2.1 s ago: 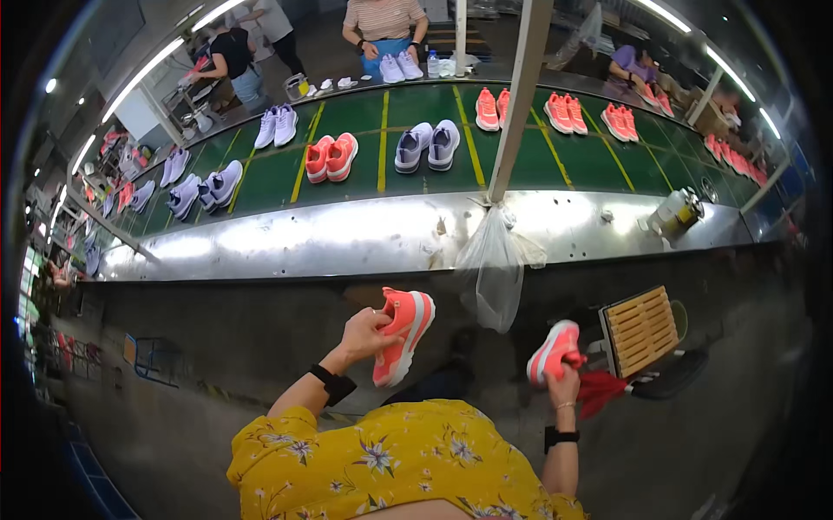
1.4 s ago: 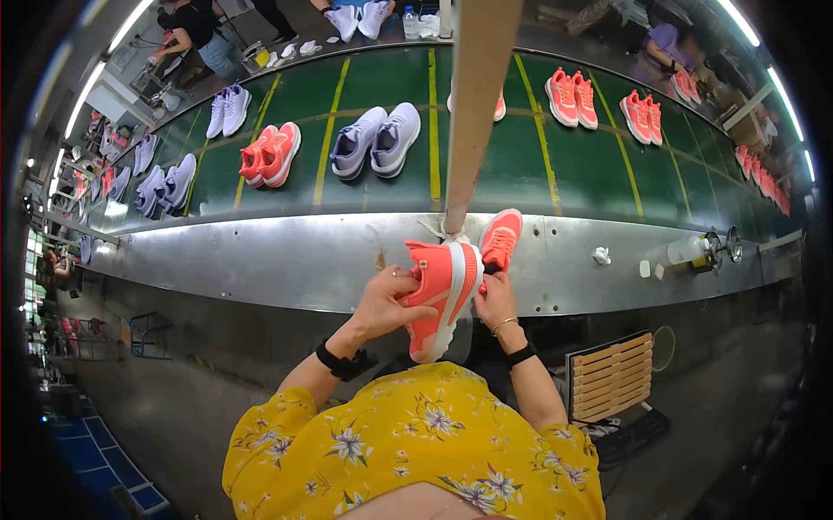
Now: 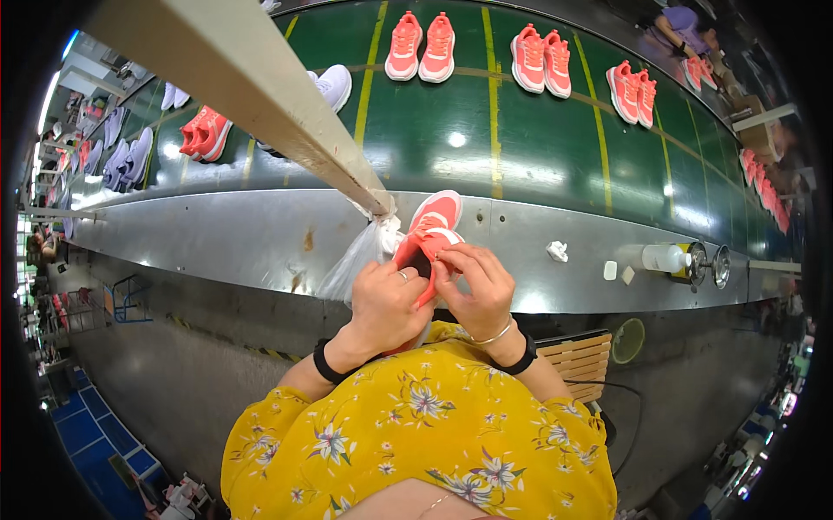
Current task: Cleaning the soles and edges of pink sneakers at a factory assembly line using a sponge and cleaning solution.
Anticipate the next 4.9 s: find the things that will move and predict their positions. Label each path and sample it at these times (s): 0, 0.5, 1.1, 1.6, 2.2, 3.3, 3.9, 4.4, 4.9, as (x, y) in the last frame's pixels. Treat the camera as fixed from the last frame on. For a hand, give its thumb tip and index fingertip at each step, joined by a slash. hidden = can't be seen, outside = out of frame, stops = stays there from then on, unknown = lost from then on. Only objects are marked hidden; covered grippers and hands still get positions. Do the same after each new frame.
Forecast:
pink sneaker with white sole: (424, 279) (474, 257) (546, 219) (549, 222) (503, 225) (500, 230) (521, 231) (526, 219) (528, 223)
small beige square sponge: (627, 274) (627, 274) (627, 274) (627, 274) (627, 274) (626, 282) (560, 206) hidden hidden
left hand: (429, 300)/(422, 291) (472, 282)/(467, 275) (542, 254)/(540, 248) (548, 244)/(544, 230) (502, 221)/(499, 216) (507, 224)/(493, 213) (530, 230)/(510, 219) (538, 233)/(530, 218) (539, 238)/(534, 222)
right hand: (442, 265)/(446, 254) (493, 238)/(500, 227) (562, 222)/(571, 209) (576, 213)/(581, 208) (683, 284)/(686, 283) (624, 282)/(632, 284) (560, 204)/(559, 198) (530, 188)/(537, 190) (535, 192)/(542, 196)

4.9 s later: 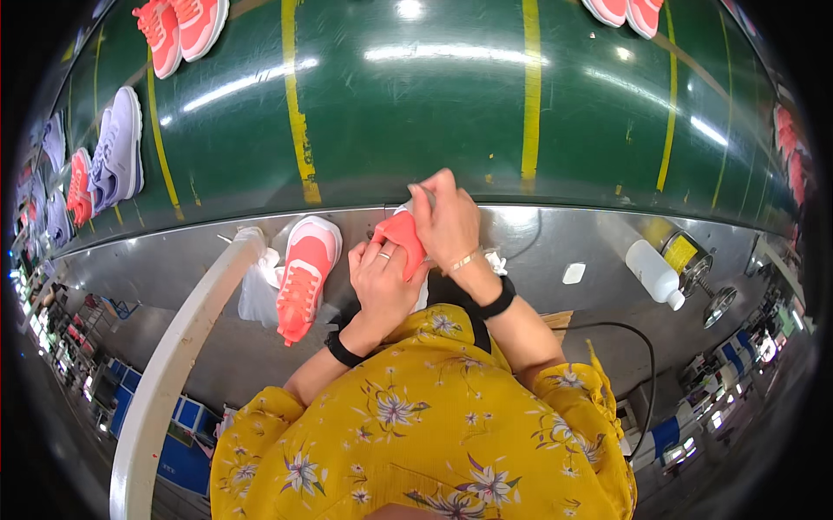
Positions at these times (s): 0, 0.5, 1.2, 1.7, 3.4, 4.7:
pink sneaker with white sole: (404, 244) (409, 241) (414, 242) (420, 247) (434, 357) (441, 345)
left hand: (423, 263)/(410, 247) (425, 263)/(412, 248) (433, 258)/(419, 243) (436, 258)/(420, 243) (449, 366)/(447, 336) (459, 356)/(463, 333)
right hand: (415, 191)/(430, 192) (423, 202)/(437, 201) (416, 180)/(430, 177) (415, 178)/(429, 174) (495, 354)/(493, 351) (512, 336)/(506, 335)

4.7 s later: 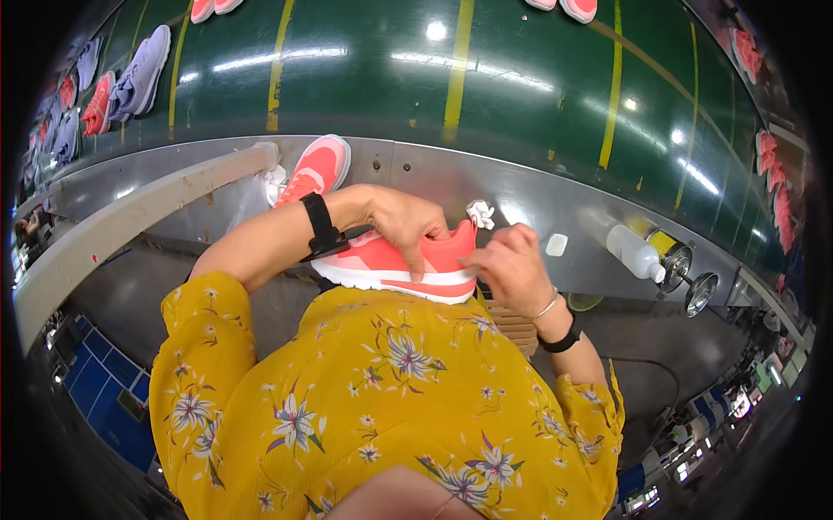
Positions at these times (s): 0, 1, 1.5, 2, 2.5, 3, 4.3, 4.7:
pink sneaker with white sole: (397, 264) (433, 247) (428, 166) (428, 166) (447, 75) (422, 43) stops
pink sneaker with white sole: (314, 174) (314, 174) (314, 174) (320, 195) (361, 72) (360, 45) stops
pink sneaker with white sole: (541, 4) (541, 4) (541, 4) (541, 4) (541, 4) (541, 4) (567, 10) (551, 165)
pink sneaker with white sole: (579, 9) (579, 9) (579, 9) (579, 9) (579, 9) (579, 9) (598, 11) (551, 94)
pink sneaker with white sole: outside outside outside outside outside outside outside (381, 148)
pink sneaker with white sole: outside outside outside outside outside outside outside (400, 207)
small beige square sponge: hidden (510, 226) (557, 232) stops
left hand: (416, 287)/(424, 266) (415, 265)/(415, 241) (379, 226)/(400, 210) (309, 228)/(309, 192) (340, 108)/(336, 82) outside (504, 19)/outside (387, 236)/(402, 221)
right hand: (475, 270)/(467, 262) (511, 227)/(516, 216) (438, 201)/(449, 167) (442, 208)/(457, 164) (472, 104)/(484, 71) (521, 25)/(530, 6) (559, 27)/(578, 21) (552, 179)/(558, 173)

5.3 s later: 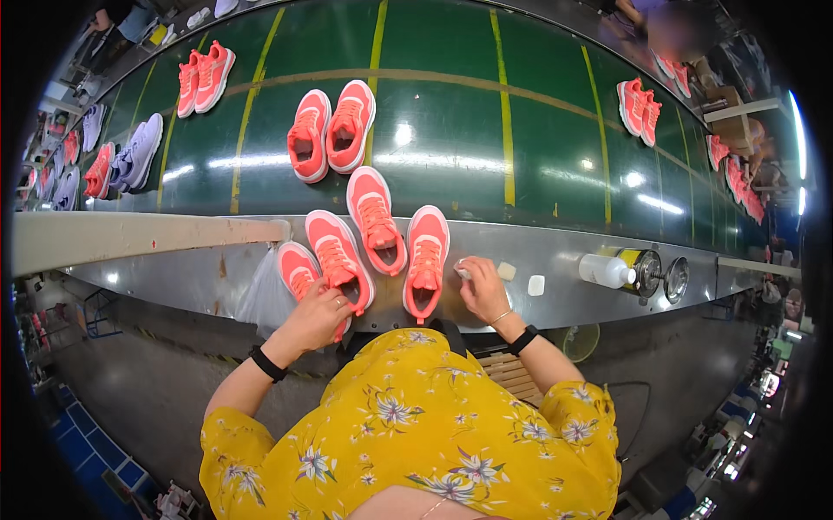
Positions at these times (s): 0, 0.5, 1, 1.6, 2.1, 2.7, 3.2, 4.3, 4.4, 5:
pink sneaker with white sole: (424, 260) (424, 260) (440, 264) (444, 261) (446, 260) (447, 264) (449, 266) (449, 263) (444, 259) (508, 294)
pink sneaker with white sole: (375, 218) (385, 226) (406, 262) stops
pink sneaker with white sole: (299, 273) (323, 294) stops
crumpled white cloth: (463, 270) (469, 266) (493, 275) (495, 277) (494, 278) (503, 265) (520, 260) (668, 260) stops
left hand: (333, 328)/(346, 315) (393, 296)/(397, 275) (435, 325)/(438, 311) (453, 309)/(441, 300) (457, 296)/(443, 284) (450, 284)/(433, 278) (451, 283)/(433, 278) (437, 277)/(422, 274) (432, 272)/(417, 269) (482, 309)/(472, 312)
right hand: (462, 288)/(458, 266) (469, 270)/(471, 262) (488, 281)/(488, 270) (500, 280)/(497, 273) (503, 278)/(498, 269) (512, 278)/(506, 263) (535, 269)/(531, 250) (675, 269)/(676, 267) stops

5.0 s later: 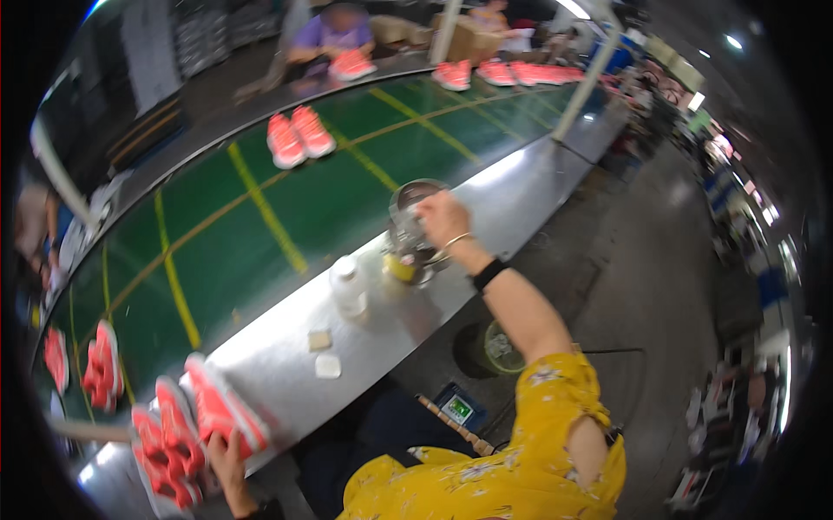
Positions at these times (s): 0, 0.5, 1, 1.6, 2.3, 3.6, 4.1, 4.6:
pink sneaker with white sole: (225, 407) (290, 415) (297, 412) (299, 407) (302, 405) (342, 417) (345, 421) (350, 415)
crumpled white cloth: (415, 209) (419, 191) (258, 380) (266, 375) (240, 373) hidden (274, 377) (282, 368)
left hand: (237, 432)/(235, 440) (314, 441)/(314, 445) (324, 439)/(320, 445) (329, 434)/(323, 442) (331, 431)/(325, 437) (367, 445)/(363, 441) stops
right hand: (420, 208)/(420, 209) (419, 197)/(417, 189) (264, 376)/(255, 370) (267, 371)/(257, 367) (239, 366)/(241, 364) (298, 402)/(287, 405) (288, 381)/(276, 382) (287, 371)/(281, 369)

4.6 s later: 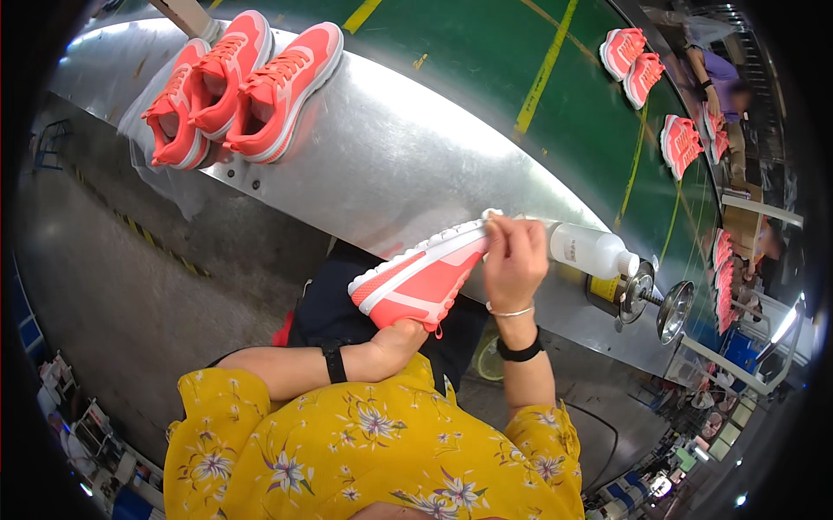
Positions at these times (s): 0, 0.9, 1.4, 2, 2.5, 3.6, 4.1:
pink sneaker with white sole: (422, 274) (417, 230) (349, 103) (355, 116) stops
pink sneaker with white sole: (285, 91) (285, 91) (285, 91) (285, 87) (258, 85) (438, 226) (442, 226)
crumpled white cloth: (491, 217) (519, 217) (536, 226) (537, 226) (535, 223) (476, 209) (486, 190)
left hand: (407, 324)/(410, 318) (399, 299)/(402, 287) (353, 161)/(336, 156) (287, 128)/(262, 121) (260, 125)/(256, 140) (433, 294)/(409, 296) (439, 294)/(419, 294)
right hand: (487, 223)/(491, 217) (521, 221)/(523, 216) (537, 229)/(539, 226) (538, 229)/(539, 225) (536, 229)/(539, 224) (472, 218)/(483, 208) (489, 197)/(494, 188)

